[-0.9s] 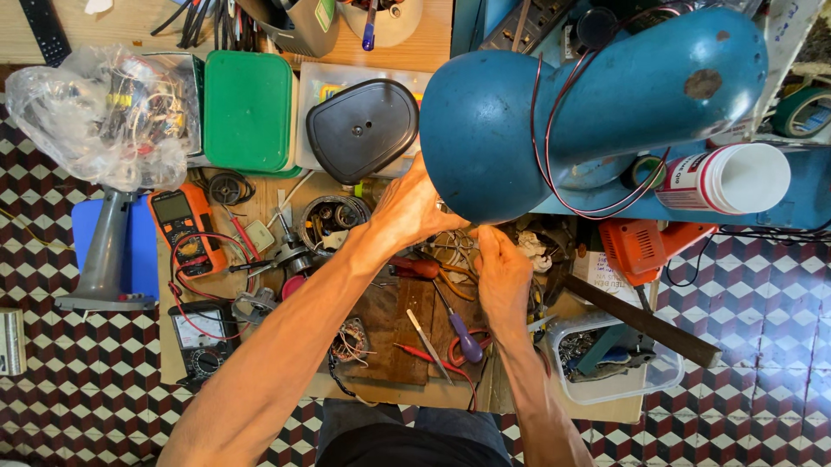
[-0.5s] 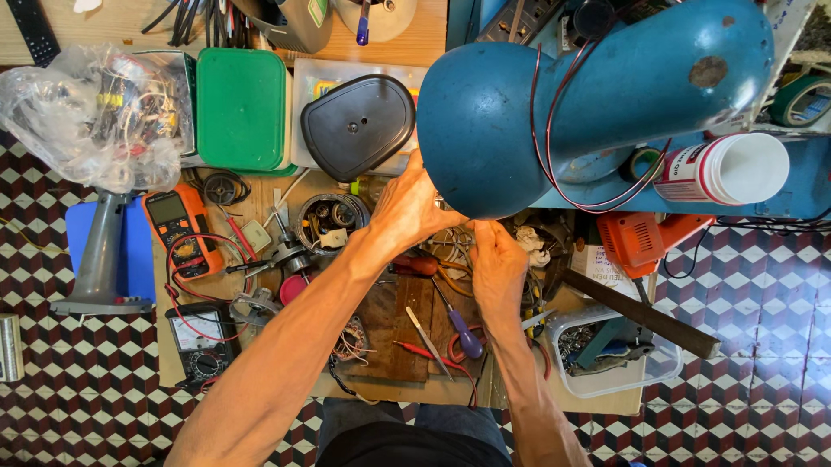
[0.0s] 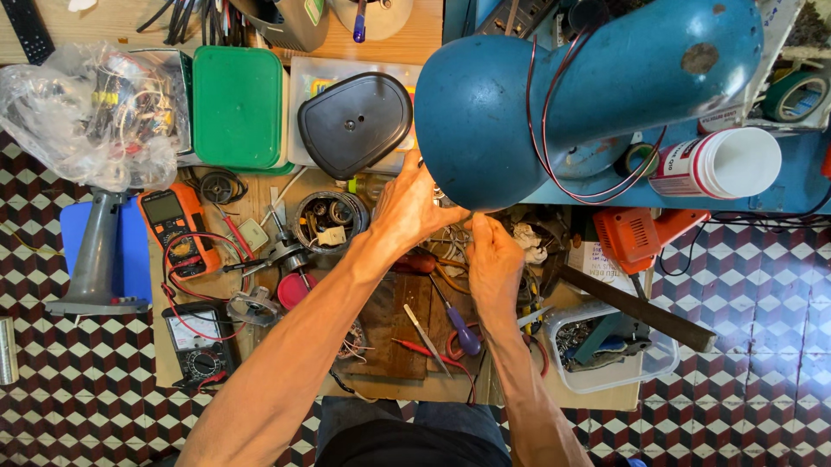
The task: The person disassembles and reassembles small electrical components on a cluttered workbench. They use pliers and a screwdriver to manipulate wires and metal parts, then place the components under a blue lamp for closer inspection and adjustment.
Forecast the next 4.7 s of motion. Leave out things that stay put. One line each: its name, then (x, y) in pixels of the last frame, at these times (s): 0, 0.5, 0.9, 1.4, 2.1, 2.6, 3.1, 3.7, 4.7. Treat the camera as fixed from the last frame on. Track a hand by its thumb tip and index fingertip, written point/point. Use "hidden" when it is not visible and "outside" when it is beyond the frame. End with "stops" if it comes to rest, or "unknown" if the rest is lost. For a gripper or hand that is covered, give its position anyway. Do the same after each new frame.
round silver motor end cover: (440, 196) (439, 191) (436, 193) (439, 196) (441, 199) (442, 195) (435, 190) stops
left hand: (465, 215)/(455, 151) (461, 224)/(441, 131) (456, 220)/(450, 152) (462, 221)/(444, 155) (461, 222)/(440, 150) (460, 219)/(442, 148) (452, 222)/(464, 143) (439, 218)/(459, 158) (445, 219)/(465, 146)
right hand: (479, 226)/(463, 237) (481, 213)/(463, 225) (481, 216)/(465, 228) (479, 220)/(464, 233) (478, 220)/(467, 231) (480, 221)/(468, 232) (484, 220)/(475, 234) (491, 215)/(487, 219) (490, 221)/(480, 233)

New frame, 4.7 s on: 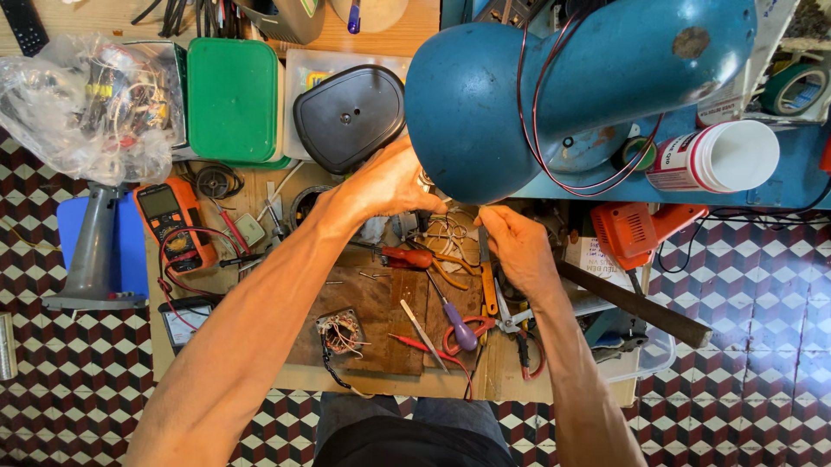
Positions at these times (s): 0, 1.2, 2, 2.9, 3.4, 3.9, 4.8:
round silver motor end cover: (428, 182) (442, 189) (440, 189) (445, 192) (445, 196) (448, 203) (442, 211)
left hand: (442, 215)/(462, 140) (462, 216)/(445, 142) (456, 220)/(431, 128) (463, 218)/(418, 140) (461, 196)/(426, 160) (456, 180)/(436, 178) (451, 178)/(440, 171)
right hand: (488, 217)/(478, 229) (477, 215)/(464, 232) (477, 211)/(466, 225) (479, 212)/(470, 223) (479, 206)/(474, 224) (480, 210)/(479, 194) (482, 218)/(478, 193)

